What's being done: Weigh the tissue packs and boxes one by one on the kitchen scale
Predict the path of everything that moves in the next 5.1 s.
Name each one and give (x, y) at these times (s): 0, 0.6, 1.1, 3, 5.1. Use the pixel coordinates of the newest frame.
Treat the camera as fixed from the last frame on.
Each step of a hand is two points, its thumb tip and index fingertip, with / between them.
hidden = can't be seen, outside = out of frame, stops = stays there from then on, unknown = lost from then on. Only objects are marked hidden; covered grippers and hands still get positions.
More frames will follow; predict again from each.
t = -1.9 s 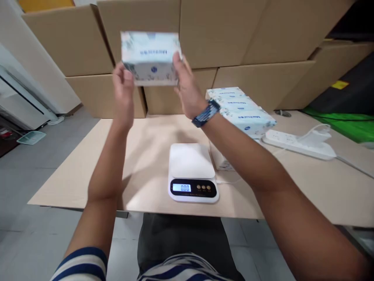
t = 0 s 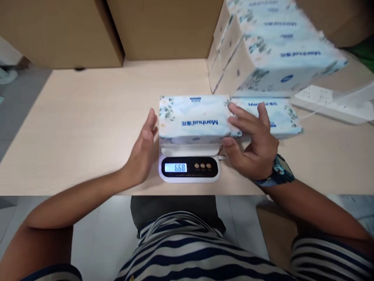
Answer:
floral Manhua tissue pack: (198, 119) (201, 119) (201, 119) (201, 123) outside
left hand: (143, 129)/(158, 107) (150, 127)/(164, 108) (142, 126)/(157, 102) (170, 147)/(155, 153) (276, 151)/(245, 137)
right hand: (221, 141)/(225, 121) (225, 144)/(236, 112) (238, 145)/(239, 107) unknown

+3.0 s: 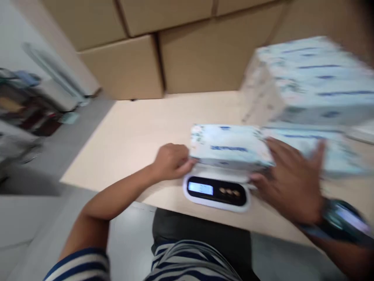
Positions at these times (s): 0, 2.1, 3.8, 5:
floral Manhua tissue pack: (229, 146) outside outside (221, 139)
left hand: (198, 163)/(183, 167) (311, 182)/(276, 164) unknown

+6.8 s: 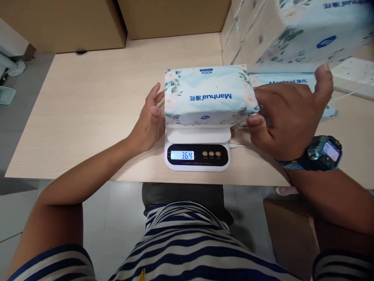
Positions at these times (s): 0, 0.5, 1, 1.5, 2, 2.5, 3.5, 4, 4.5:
floral Manhua tissue pack: (209, 95) (209, 95) (207, 103) (138, 64) (132, 59) (134, 47) (138, 25) stops
floral Manhua tissue pack: (289, 90) (289, 90) (289, 90) (289, 90) (289, 90) (289, 90) (280, 97) (214, 108) (199, 102)
right hand: (255, 126)/(242, 96) (254, 123)/(242, 95) (230, 126)/(236, 96) (152, 64)/(173, 72) (129, 73)/(124, 57) (124, 60)/(126, 46) outside/(326, 70) (284, 132)/(239, 90) (220, 131)/(243, 71)

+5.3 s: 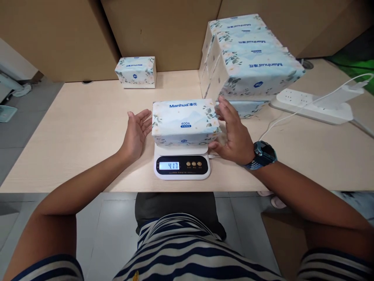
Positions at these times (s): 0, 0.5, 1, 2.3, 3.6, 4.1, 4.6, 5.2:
floral Manhua tissue pack: (185, 122) (187, 121) (187, 121) (182, 124) (125, 56) (126, 47) stops
left hand: (126, 106)/(152, 110) (125, 109)/(149, 109) (127, 109)/(151, 108) (157, 160)/(152, 112) (117, 66)/(107, 58) (123, 73)/(110, 62) (110, 63)/(106, 62) (111, 65)/(110, 68)
right hand: (208, 151)/(221, 104) (211, 148)/(218, 100) (210, 148)/(217, 102) (214, 160)/(221, 111) (138, 74)/(135, 40) (202, 129)/(195, 120) (230, 111)/(237, 90) (234, 109)/(244, 86)

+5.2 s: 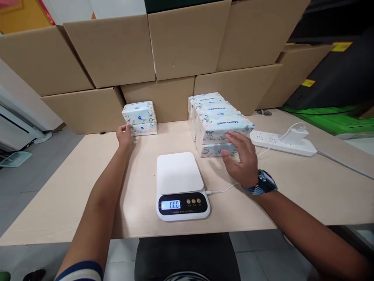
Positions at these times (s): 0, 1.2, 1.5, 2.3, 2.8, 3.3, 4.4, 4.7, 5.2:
floral Manhua tissue pack: (227, 127) (227, 127) (227, 127) (227, 127) (227, 127) (224, 121) (189, 164) (186, 164) (186, 164)
left hand: (128, 122)/(127, 123) (129, 124)/(128, 124) (129, 124)/(128, 126) (128, 126)/(129, 127) (124, 119)/(118, 115) unknown
right hand: (220, 151)/(222, 136) (225, 149)/(228, 134) (225, 149)/(227, 135) (224, 151)/(228, 135) (245, 139)/(268, 120) (248, 154)/(244, 123) (210, 181)/(209, 149) (203, 182)/(207, 151) (206, 182)/(211, 147)

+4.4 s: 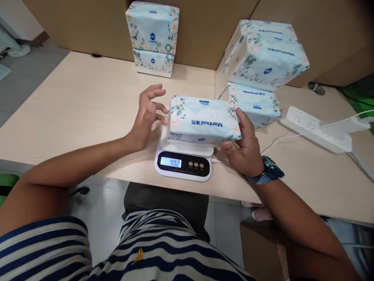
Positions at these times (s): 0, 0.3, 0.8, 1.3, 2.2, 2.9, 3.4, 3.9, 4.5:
left hand: (151, 99)/(164, 94) (154, 92)/(161, 98) (154, 89)/(156, 99) (151, 84)/(158, 98) (159, 81)/(158, 105) (166, 88)/(169, 102) (148, 104)/(165, 93) (146, 106)/(162, 89) (133, 96)/(147, 79)
right hand: (220, 146)/(235, 108) (209, 146)/(231, 110) (213, 146)/(240, 106) (217, 151)/(221, 135) (210, 155)/(228, 148) (215, 152)/(228, 153) (251, 133)/(233, 102) (253, 121)/(234, 103) (263, 127)/(246, 107)

